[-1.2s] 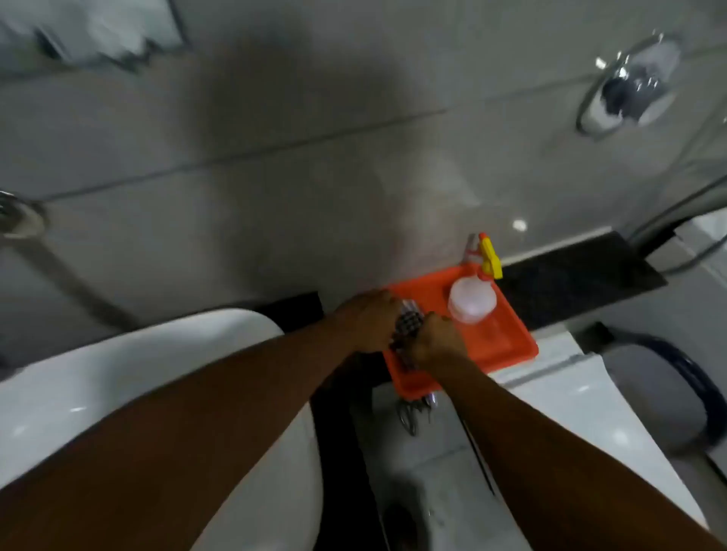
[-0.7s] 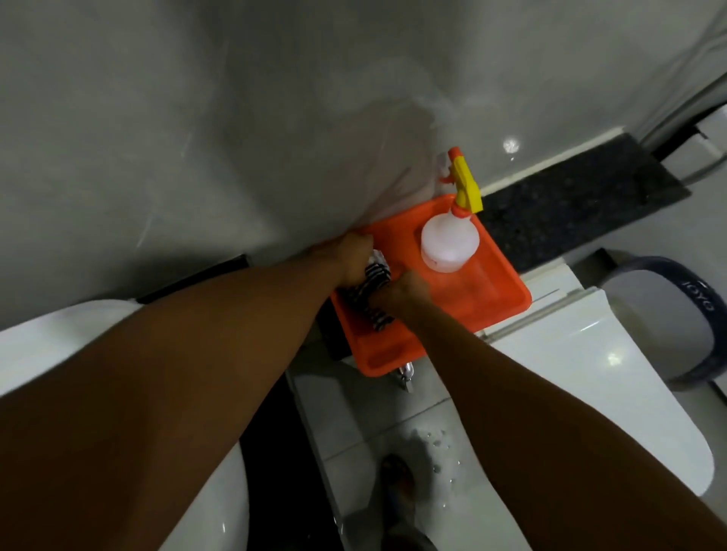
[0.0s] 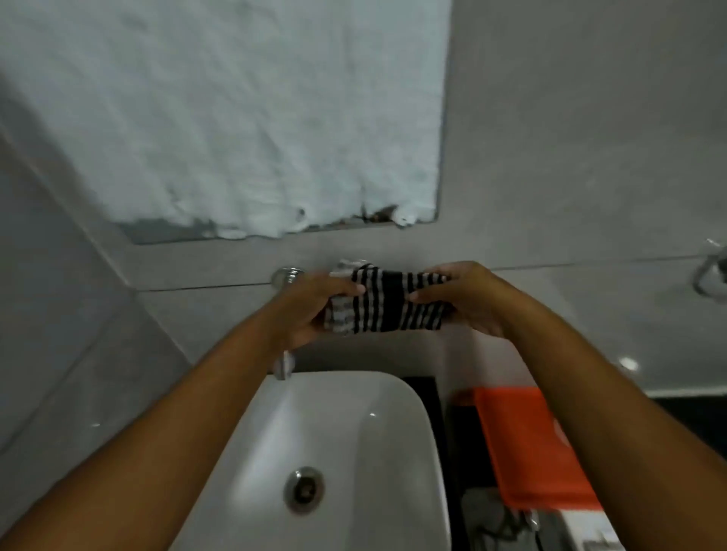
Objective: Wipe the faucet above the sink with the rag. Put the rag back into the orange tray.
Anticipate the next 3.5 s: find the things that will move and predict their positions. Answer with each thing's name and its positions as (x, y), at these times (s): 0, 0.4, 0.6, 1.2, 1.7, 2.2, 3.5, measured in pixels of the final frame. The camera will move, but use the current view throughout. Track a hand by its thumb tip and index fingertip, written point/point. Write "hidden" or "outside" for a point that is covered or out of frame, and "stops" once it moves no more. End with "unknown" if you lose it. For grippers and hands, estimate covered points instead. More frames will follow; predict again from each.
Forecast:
black and white checked rag: (386, 300) (276, 290) (295, 288) (312, 290) (290, 346) (289, 361) (444, 401)
left hand: (363, 294)/(354, 293) (254, 284)/(238, 286) (282, 280)/(258, 283) (310, 290)/(290, 292) (290, 342)/(297, 333) (306, 363)/(302, 351) (424, 394)/(429, 382)
right hand: (412, 305)/(412, 293) (297, 283)/(313, 277) (306, 276)/(323, 268) (353, 295)/(342, 253) (349, 294)/(341, 253) (350, 295)/(340, 254) (459, 410)/(464, 405)

